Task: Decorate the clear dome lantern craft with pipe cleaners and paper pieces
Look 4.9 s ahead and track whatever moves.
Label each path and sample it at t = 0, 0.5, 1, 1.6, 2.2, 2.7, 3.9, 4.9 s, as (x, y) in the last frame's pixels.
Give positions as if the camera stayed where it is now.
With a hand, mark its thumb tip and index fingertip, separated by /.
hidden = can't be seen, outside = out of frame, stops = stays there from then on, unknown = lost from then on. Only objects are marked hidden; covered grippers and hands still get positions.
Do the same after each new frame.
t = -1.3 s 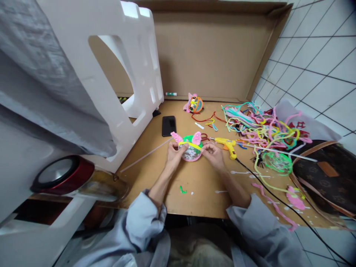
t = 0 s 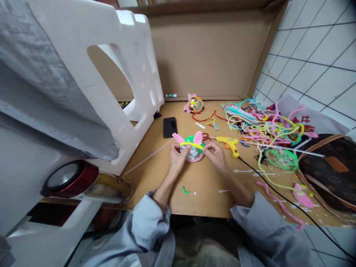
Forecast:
short yellow pipe cleaner strip: (193, 145) (193, 143) (194, 143) (194, 145) (195, 139) (195, 137) (195, 139) (195, 140)
left hand: (189, 145)/(181, 148) (183, 143)/(180, 150) (182, 144)/(181, 146) (183, 143)/(181, 147) (185, 145)/(181, 145) (186, 145)/(185, 146) (186, 146)/(182, 149) (184, 147)/(180, 150)

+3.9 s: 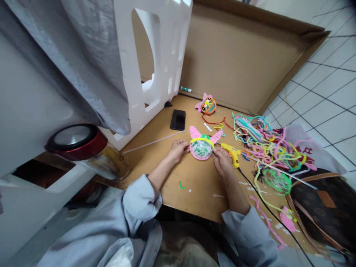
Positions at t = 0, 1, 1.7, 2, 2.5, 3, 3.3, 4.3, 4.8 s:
short yellow pipe cleaner strip: (203, 139) (202, 141) (202, 140) (201, 142) (201, 143) (202, 142) (202, 142) (202, 142) (194, 144)
left hand: (192, 143)/(188, 145) (190, 144)/(185, 145) (190, 145)/(185, 146) (189, 145)/(185, 145) (188, 145)/(184, 145) (189, 145)/(185, 143) (187, 144)/(185, 143) (190, 141)/(185, 149) (199, 151)/(185, 142)
right hand: (212, 149)/(213, 149) (212, 148)/(212, 151) (211, 149)/(212, 151) (210, 151)/(211, 151) (209, 152)/(211, 152) (209, 152)/(211, 151) (210, 151)/(211, 151) (208, 152)/(210, 153) (201, 153)/(205, 157)

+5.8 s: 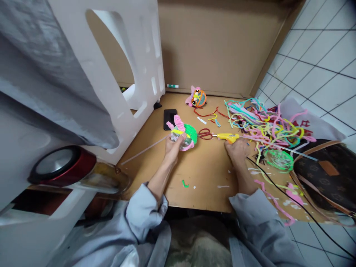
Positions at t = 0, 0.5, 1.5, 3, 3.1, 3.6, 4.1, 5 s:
yellow hot glue gun: (229, 138) (220, 132) (215, 135) stops
left hand: (185, 134)/(181, 135) (183, 131)/(184, 133) (186, 133)/(187, 134) (186, 133)/(189, 133) stops
right hand: (228, 141)/(238, 139) (216, 138)/(225, 135) (213, 141)/(220, 138) (215, 143)/(220, 139) stops

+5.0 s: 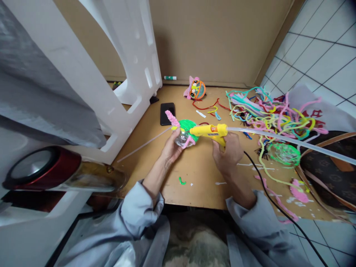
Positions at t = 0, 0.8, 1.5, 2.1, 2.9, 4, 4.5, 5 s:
clear dome lantern with pink ears and green back: (186, 133) (186, 134) (187, 133) (191, 137) (193, 138) (192, 140) (193, 139) (197, 138)
short yellow pipe cleaner strip: (177, 128) (177, 128) (178, 129) (182, 131) (185, 134) (188, 137) (189, 135) (196, 128)
yellow hot glue gun: (212, 131) (211, 131) (227, 127) (225, 129) stops
left hand: (181, 127)/(185, 126) (181, 128)/(184, 127) (182, 128)/(184, 127) (188, 132)/(191, 132) (192, 137)/(192, 134) (196, 140)/(183, 134) (197, 140)/(184, 132) (185, 134)/(184, 132)
right hand: (215, 139)/(218, 135) (215, 140)/(217, 135) (225, 133)/(229, 131) (228, 134)/(229, 131) (200, 141)/(199, 131) (199, 141)/(201, 135) (196, 142)/(204, 134) (208, 142)/(209, 131)

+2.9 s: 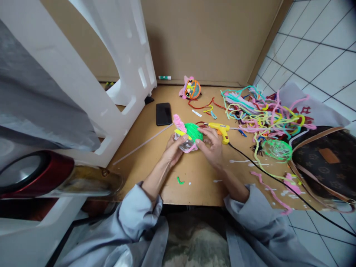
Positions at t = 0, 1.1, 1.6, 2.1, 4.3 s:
short yellow pipe cleaner strip: (182, 133) (185, 136) (186, 134) (192, 128) (190, 133)
left hand: (189, 136)/(189, 133) (193, 139)/(180, 133) (194, 140)/(180, 132) (182, 133)/(181, 132) unknown
right hand: (196, 140)/(195, 130) (196, 140)/(198, 134) (193, 141)/(200, 133) (204, 141)/(205, 130) (202, 141)/(203, 132)

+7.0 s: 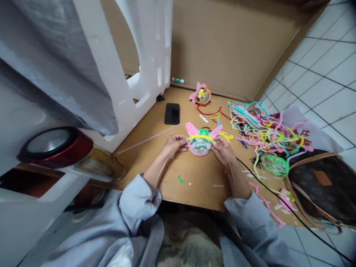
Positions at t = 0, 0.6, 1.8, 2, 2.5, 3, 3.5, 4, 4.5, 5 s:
short yellow pipe cleaner strip: (201, 136) (196, 141) (203, 139) (206, 146) (210, 139) (206, 136) (205, 137) stops
right hand: (212, 143)/(215, 141) (214, 140)/(213, 141) (212, 142)/(215, 141) (210, 141)/(214, 142) (219, 140)/(214, 145) (224, 136)/(218, 144) (219, 139)/(220, 143) (216, 141)/(218, 145) (214, 141)/(214, 143) (212, 143)/(214, 144)

